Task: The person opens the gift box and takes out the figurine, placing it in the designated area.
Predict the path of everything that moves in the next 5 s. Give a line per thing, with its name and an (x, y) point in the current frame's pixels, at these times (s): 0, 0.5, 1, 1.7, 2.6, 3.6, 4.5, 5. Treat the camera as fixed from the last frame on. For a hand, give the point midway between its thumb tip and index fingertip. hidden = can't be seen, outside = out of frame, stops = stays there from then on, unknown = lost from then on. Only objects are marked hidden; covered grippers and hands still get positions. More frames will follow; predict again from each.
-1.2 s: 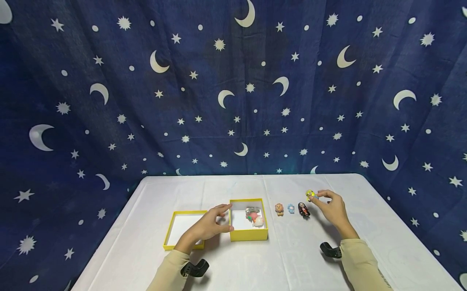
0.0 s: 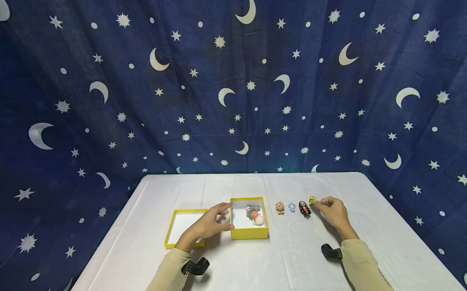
right hand: (319, 206) (320, 208) (320, 209) (323, 207) (317, 198) (293, 197) (261, 209) (258, 219)

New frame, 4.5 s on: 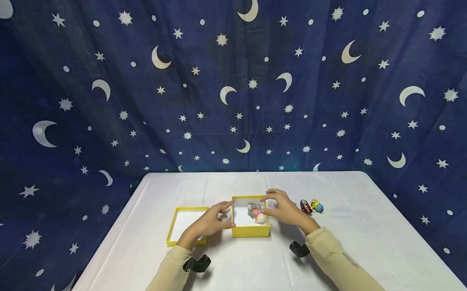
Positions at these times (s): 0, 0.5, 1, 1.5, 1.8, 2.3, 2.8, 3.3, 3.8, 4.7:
cream-white figurine: (260, 218) (260, 218) (260, 218) (260, 218) (261, 220) (262, 220) (256, 212) (257, 205) (265, 198) (276, 202)
right hand: (263, 208) (259, 217) (261, 220) (262, 220) (262, 220) (263, 220) (261, 216) (260, 208) (268, 202) (279, 207)

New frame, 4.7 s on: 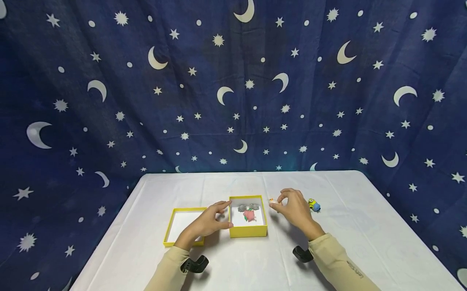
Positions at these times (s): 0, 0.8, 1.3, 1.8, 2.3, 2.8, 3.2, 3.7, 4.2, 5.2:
cream-white figurine: (273, 202) (282, 214) (281, 217) (282, 218) (283, 218) (284, 219) (284, 219) (284, 219) hidden hidden
right hand: (277, 206) (286, 217) (287, 220) (286, 220) (286, 221) (286, 217) (285, 211) (275, 205) (264, 207) (253, 211)

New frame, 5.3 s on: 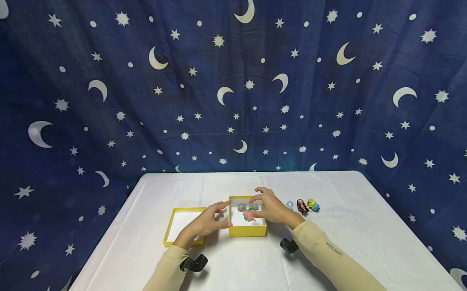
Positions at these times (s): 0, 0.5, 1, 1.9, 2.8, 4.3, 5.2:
pink and green figurine: (248, 216) (248, 216) (250, 214) (251, 212) (248, 203) (263, 194) (280, 197)
right hand: (252, 212) (250, 217) (253, 217) (255, 216) (249, 205) (266, 194) (283, 198)

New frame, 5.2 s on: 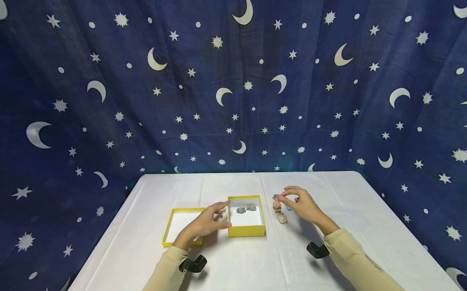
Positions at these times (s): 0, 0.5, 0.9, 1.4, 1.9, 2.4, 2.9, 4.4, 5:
pink and green figurine: (279, 197) (291, 201) (293, 208) (293, 217) stops
right hand: (282, 198) (292, 202) (295, 210) (296, 219) (296, 220) (295, 214) (295, 209) (266, 205) (252, 206)

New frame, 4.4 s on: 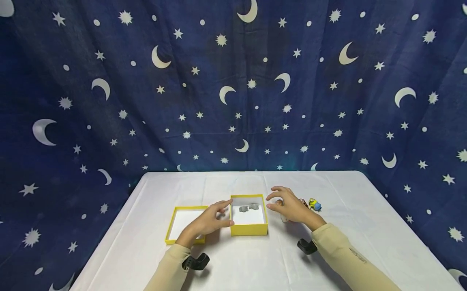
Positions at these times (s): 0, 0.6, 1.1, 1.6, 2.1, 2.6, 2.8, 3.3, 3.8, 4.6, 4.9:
right hand: (269, 204) (255, 205) (248, 208) (246, 211) (247, 211) (246, 213) (245, 213) (240, 212) (239, 212) (244, 205) (246, 204)

